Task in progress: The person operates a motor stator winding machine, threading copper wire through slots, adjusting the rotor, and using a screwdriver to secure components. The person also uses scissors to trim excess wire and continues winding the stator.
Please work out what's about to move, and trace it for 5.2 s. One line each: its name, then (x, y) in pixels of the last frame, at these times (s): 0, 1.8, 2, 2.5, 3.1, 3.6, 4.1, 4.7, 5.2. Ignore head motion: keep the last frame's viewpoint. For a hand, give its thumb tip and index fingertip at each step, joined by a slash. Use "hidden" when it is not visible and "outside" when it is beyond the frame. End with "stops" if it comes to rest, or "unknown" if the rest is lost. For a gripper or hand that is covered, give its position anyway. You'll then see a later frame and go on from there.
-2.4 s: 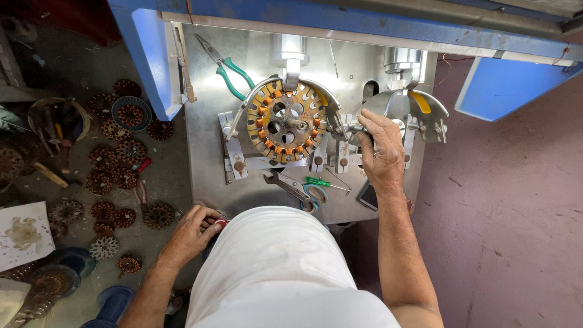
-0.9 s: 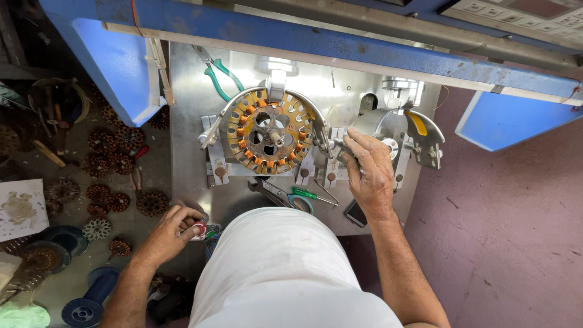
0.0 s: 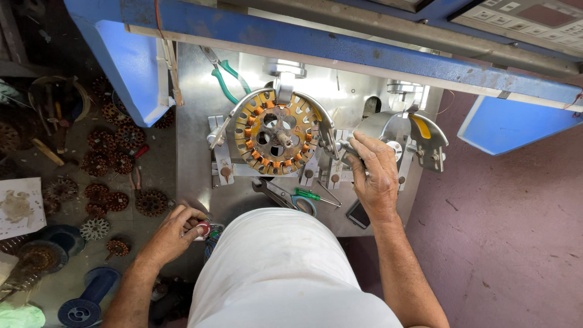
left hand: (204, 231)/(206, 221) (203, 231)/(205, 222) (204, 231)/(205, 222) (203, 231)/(204, 221) (202, 230)/(204, 220) (200, 231)/(200, 214) (207, 226)/(213, 210) (228, 190)/(224, 175) (227, 184)/(223, 174)

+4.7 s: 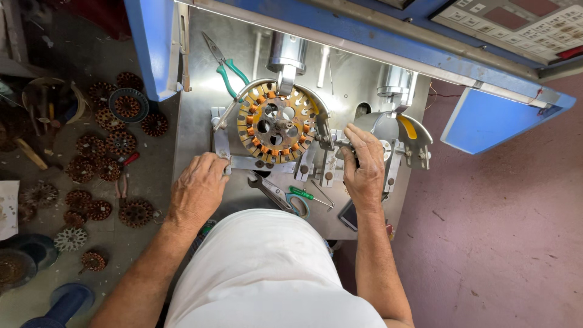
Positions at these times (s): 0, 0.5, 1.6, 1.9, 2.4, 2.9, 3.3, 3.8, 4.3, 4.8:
left hand: (227, 180)/(224, 165) (226, 174)/(223, 164) (200, 225)/(195, 215) (198, 227)/(197, 215) (197, 227)/(196, 214) (196, 229)/(196, 212) (196, 230)/(197, 212) (197, 229)/(198, 211) (203, 220)/(203, 206) (288, 167)/(228, 113)
right hand: (342, 150)/(345, 131) (340, 149)/(343, 131) (337, 148)/(339, 131) (337, 149)/(339, 132) (336, 149)/(339, 132) (336, 149)/(339, 132) (337, 148)/(339, 132) (338, 148)/(340, 131) (339, 141)/(344, 120) (287, 42)/(286, 49)

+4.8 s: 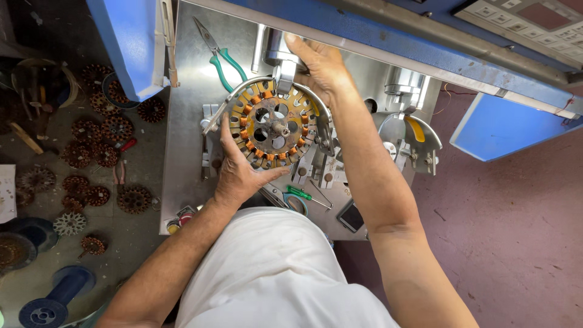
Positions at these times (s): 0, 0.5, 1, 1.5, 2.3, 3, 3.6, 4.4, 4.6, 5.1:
left hand: (288, 172)/(225, 115) (284, 174)/(228, 112) (201, 223)/(175, 224) (203, 234)/(187, 215) (209, 213)/(189, 182) (201, 213)/(192, 181) (191, 207)/(193, 181) stops
right hand: (290, 38)/(288, 44) (288, 38)/(288, 48) (342, 123)/(354, 103) (343, 129)/(346, 117) (346, 127)/(346, 116) stops

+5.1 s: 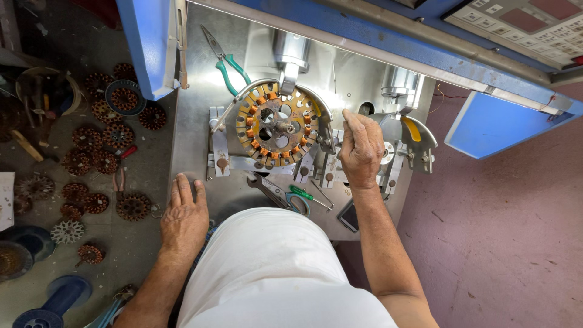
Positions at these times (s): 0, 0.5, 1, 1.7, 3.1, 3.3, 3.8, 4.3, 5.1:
left hand: (193, 208)/(197, 181) (192, 209)/(196, 181) (192, 210)/(197, 180) (191, 211)/(198, 181) (238, 147)/(224, 112) (238, 148)/(224, 111) (237, 152)/(222, 113) stops
right hand: (345, 123)/(344, 112) (344, 123)/(345, 112) (344, 123)/(344, 112) (344, 123)/(344, 112) (329, 122)/(335, 110) stops

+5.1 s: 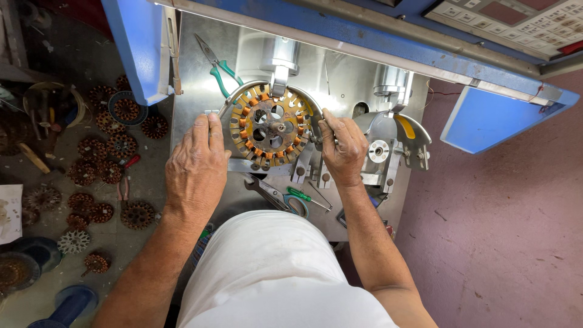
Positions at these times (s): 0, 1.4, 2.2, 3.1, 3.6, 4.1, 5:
left hand: (229, 154)/(213, 115) (228, 154)/(212, 116) (227, 152)/(212, 114) (228, 153)/(212, 115) (228, 154)/(212, 115) (229, 155)/(214, 116) (239, 175)/(216, 131)

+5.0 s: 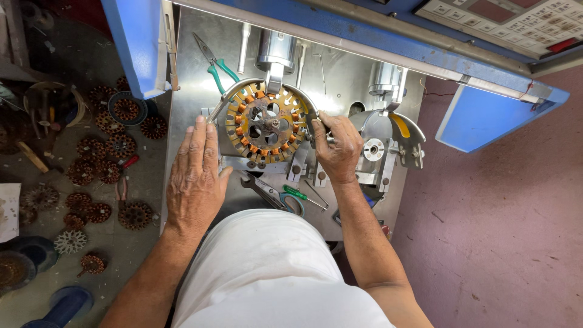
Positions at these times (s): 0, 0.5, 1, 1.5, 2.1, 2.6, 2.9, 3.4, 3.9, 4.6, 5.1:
left hand: (235, 172)/(213, 127) (240, 169)/(222, 127) (240, 171)/(228, 135) (224, 188)/(210, 162) (192, 228)/(192, 213) (185, 219)/(191, 208) (186, 217)/(193, 205) (186, 216)/(194, 203) (186, 216)/(193, 203) (184, 216)/(191, 201) (251, 194)/(222, 153)
right hand: (316, 121)/(319, 115) (317, 121)/(321, 112) (317, 121)/(320, 112) (316, 121)/(319, 114) (317, 120)/(320, 115) (317, 120)/(320, 115) (317, 121)/(319, 115) (317, 120)/(319, 115) (319, 120)/(320, 114) (321, 118)/(323, 112) (330, 66)/(323, 68)

